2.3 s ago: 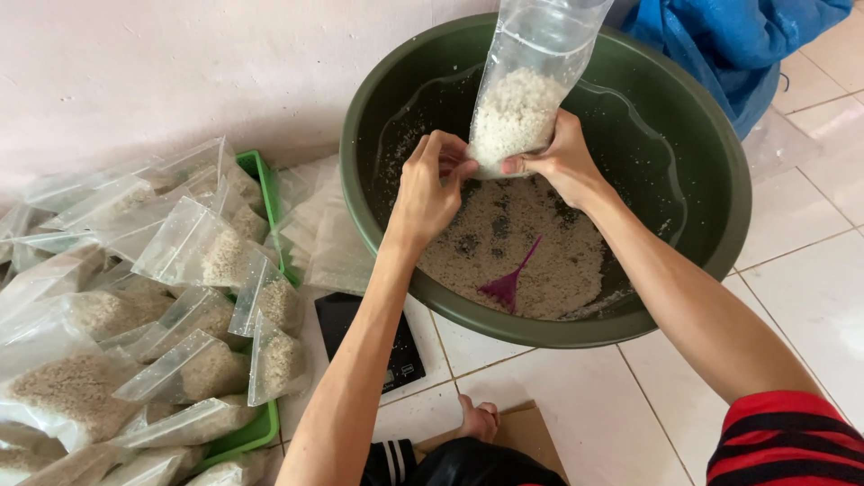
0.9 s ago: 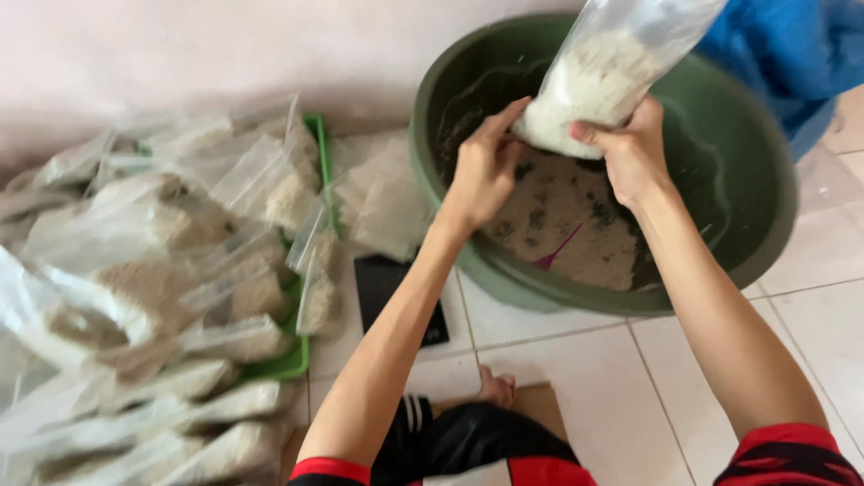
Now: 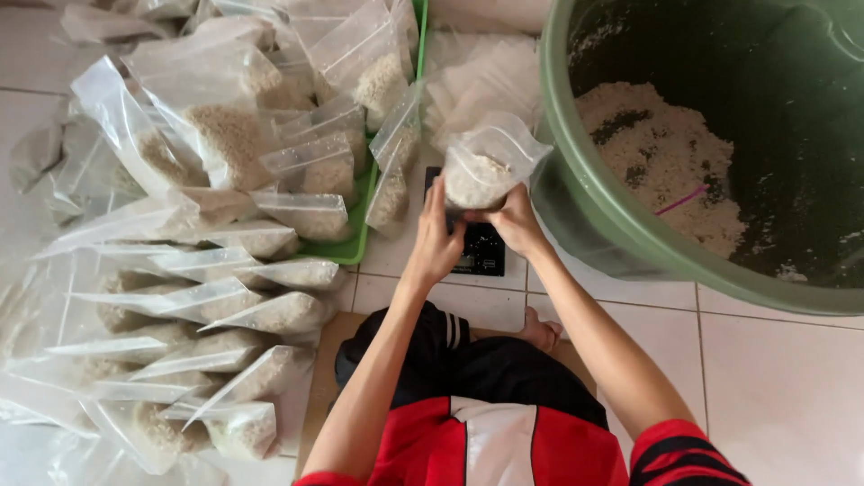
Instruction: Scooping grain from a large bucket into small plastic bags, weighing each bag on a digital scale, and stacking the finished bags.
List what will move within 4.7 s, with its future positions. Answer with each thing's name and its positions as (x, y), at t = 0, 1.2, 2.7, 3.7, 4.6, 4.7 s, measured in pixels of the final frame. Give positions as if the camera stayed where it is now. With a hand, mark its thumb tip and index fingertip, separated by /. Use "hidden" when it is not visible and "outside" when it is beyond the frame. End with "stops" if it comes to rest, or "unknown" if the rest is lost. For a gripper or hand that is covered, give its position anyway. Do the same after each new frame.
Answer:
clear plastic bag of grain: (483, 167) (479, 193) (482, 187) (482, 187) (472, 196) (468, 200)
purple plastic scoop: (679, 203) (679, 203) (679, 203) (670, 157) (674, 128) (676, 119)
left hand: (463, 221)/(448, 174) (438, 232)/(444, 186) (440, 243)/(435, 204) (530, 209)/(466, 181) (490, 235)/(449, 166) (487, 235)/(449, 169)
right hand: (456, 217)/(467, 178) (494, 238)/(505, 187) (666, 145)/(645, 139) (725, 157)/(696, 166) (728, 136)/(711, 151) (731, 132)/(712, 151)

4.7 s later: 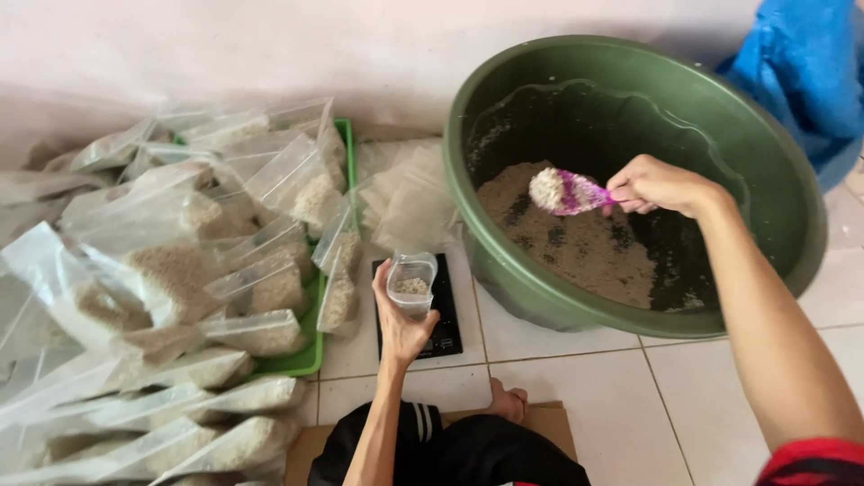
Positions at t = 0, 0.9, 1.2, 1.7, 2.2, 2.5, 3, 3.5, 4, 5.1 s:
clear plastic bag of grain: (410, 285) (405, 302) (410, 302) (411, 292) (411, 283) stops
purple plastic scoop: (567, 192) (426, 261) (429, 267) (439, 225) (413, 252) (442, 228) (611, 216) (598, 267) (585, 269) (556, 215)
left hand: (435, 313)/(388, 259) (426, 330)/(386, 264) (432, 325)/(387, 259) (443, 315)/(386, 260) (433, 312)/(388, 255) (426, 308)/(386, 255) (441, 299)/(375, 252) (387, 281)/(375, 256) (399, 286)/(377, 257) (447, 309)/(381, 260)
right hand: (616, 194)/(607, 210) (493, 234)/(498, 247) (489, 244)/(490, 253) (427, 259)/(424, 270) (450, 238)/(457, 258) (514, 232)/(521, 237) (667, 210)/(666, 206) (600, 265)/(626, 274) (587, 274)/(614, 272) (605, 216)/(615, 239)

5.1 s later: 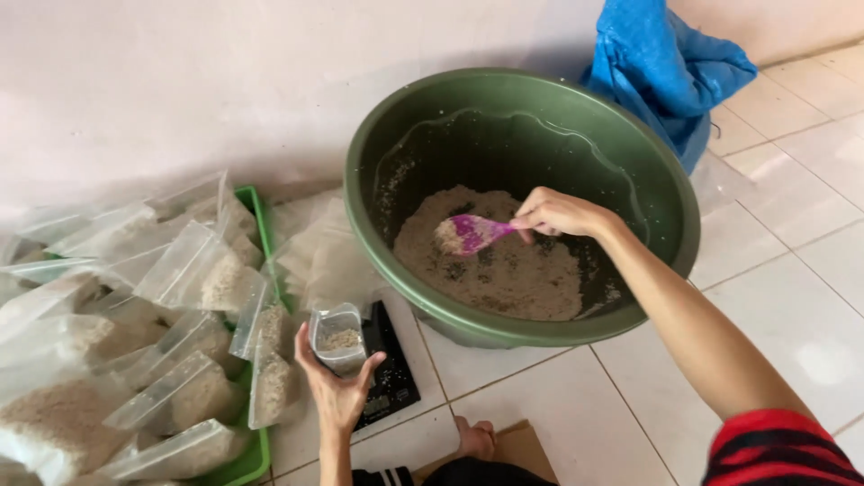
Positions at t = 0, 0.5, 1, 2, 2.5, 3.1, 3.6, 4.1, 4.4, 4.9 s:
clear plastic bag of grain: (337, 339) (338, 344) (337, 348) (340, 346) (338, 341) (352, 347) (345, 378) (353, 381) (354, 377) (355, 384)
purple plastic scoop: (471, 234) (416, 257) (355, 309) (369, 277) (471, 298) stops
left hand: (387, 357)/(304, 326) (363, 363)/(310, 327) (368, 366)/(312, 322) (378, 363)/(309, 327) (369, 362)/(316, 326) (381, 383)/(319, 329) (335, 388)/(324, 362) (329, 376)/(324, 370) (324, 372)/(321, 377) (341, 374)/(342, 355)
right hand: (516, 223)/(530, 243) (487, 252)/(507, 282) (413, 294)/(421, 298) (445, 285)/(446, 275) (496, 244)/(485, 232) (388, 340)/(385, 346) (363, 353)/(366, 361) (375, 351)/(372, 360) (378, 344)/(377, 354) (359, 361)/(364, 366)

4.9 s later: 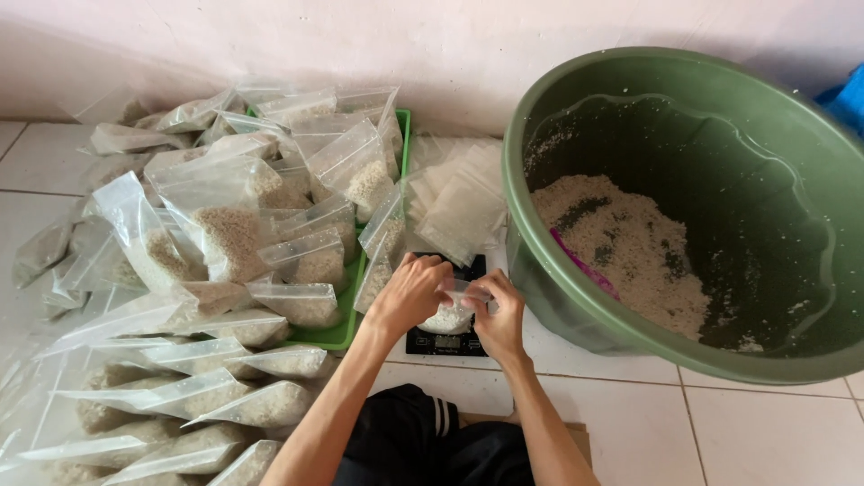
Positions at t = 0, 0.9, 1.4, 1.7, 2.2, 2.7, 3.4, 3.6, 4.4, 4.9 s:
clear plastic bag of grain: (450, 311) (458, 321) (393, 205) (223, 73) (220, 130) hidden hidden hidden hidden hidden
empty clear zip bag: hidden hidden hidden hidden hidden hidden (446, 214) (460, 233) (467, 312) (448, 307)
left hand: (440, 298)/(446, 283) (463, 297)/(457, 300) (358, 150)/(364, 154) (192, 25)/(188, 17) (212, 147)/(209, 139) (324, 133)/(323, 100) (446, 252)/(439, 230) (437, 304)/(443, 273) (475, 362)/(433, 254) (474, 344)/(443, 269)
right hand: (462, 291)/(464, 298) (479, 302)/(474, 299) (486, 303)/(487, 301) (492, 307)/(494, 306) (489, 319)/(482, 316) (465, 324)/(460, 320) (475, 323)/(468, 316) (470, 312)/(501, 269) (439, 362)/(472, 272) (454, 360)/(453, 279)

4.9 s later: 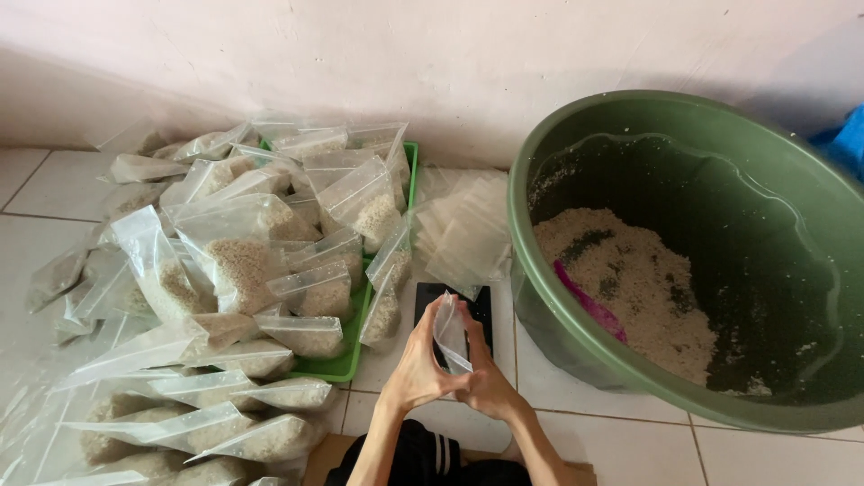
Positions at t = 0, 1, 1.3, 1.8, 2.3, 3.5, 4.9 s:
empty clear zip bag: (452, 335) (462, 328) (470, 357) (457, 356) (451, 342) outside hidden
left hand: (480, 375)/(449, 298) (461, 336)/(441, 291) (462, 370)/(460, 337) (468, 350)/(448, 293) (470, 347)/(440, 294) (440, 331)/(443, 324) (471, 336)/(414, 296)
right hand: (458, 389)/(458, 307) (499, 335)/(484, 315) (477, 298)/(477, 304) (463, 284)/(468, 256) (457, 337)/(465, 294) (624, 449)/(589, 408) (477, 337)/(479, 316)

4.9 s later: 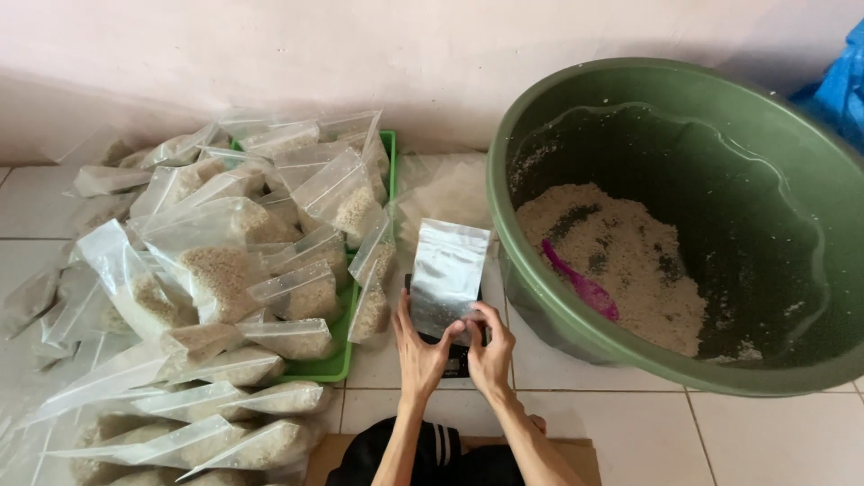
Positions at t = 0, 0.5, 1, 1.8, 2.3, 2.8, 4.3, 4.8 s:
empty clear zip bag: (447, 277) (437, 287) (442, 286) (437, 296) (444, 303) (442, 311) (455, 264) (615, 173)
left hand: (463, 326)/(403, 290) (480, 332)/(410, 281) (490, 325)/(390, 258) (472, 323)/(394, 254) (487, 333)/(420, 265) (483, 331)/(430, 271) (487, 288)/(456, 252) (626, 211)/(632, 126)
right hand: (470, 327)/(471, 306) (471, 341)/(471, 315) (468, 334)/(463, 340) (474, 336)/(460, 310) (467, 321)/(458, 328) (464, 333)/(446, 306) (528, 277)/(542, 225) (605, 263)/(601, 258)

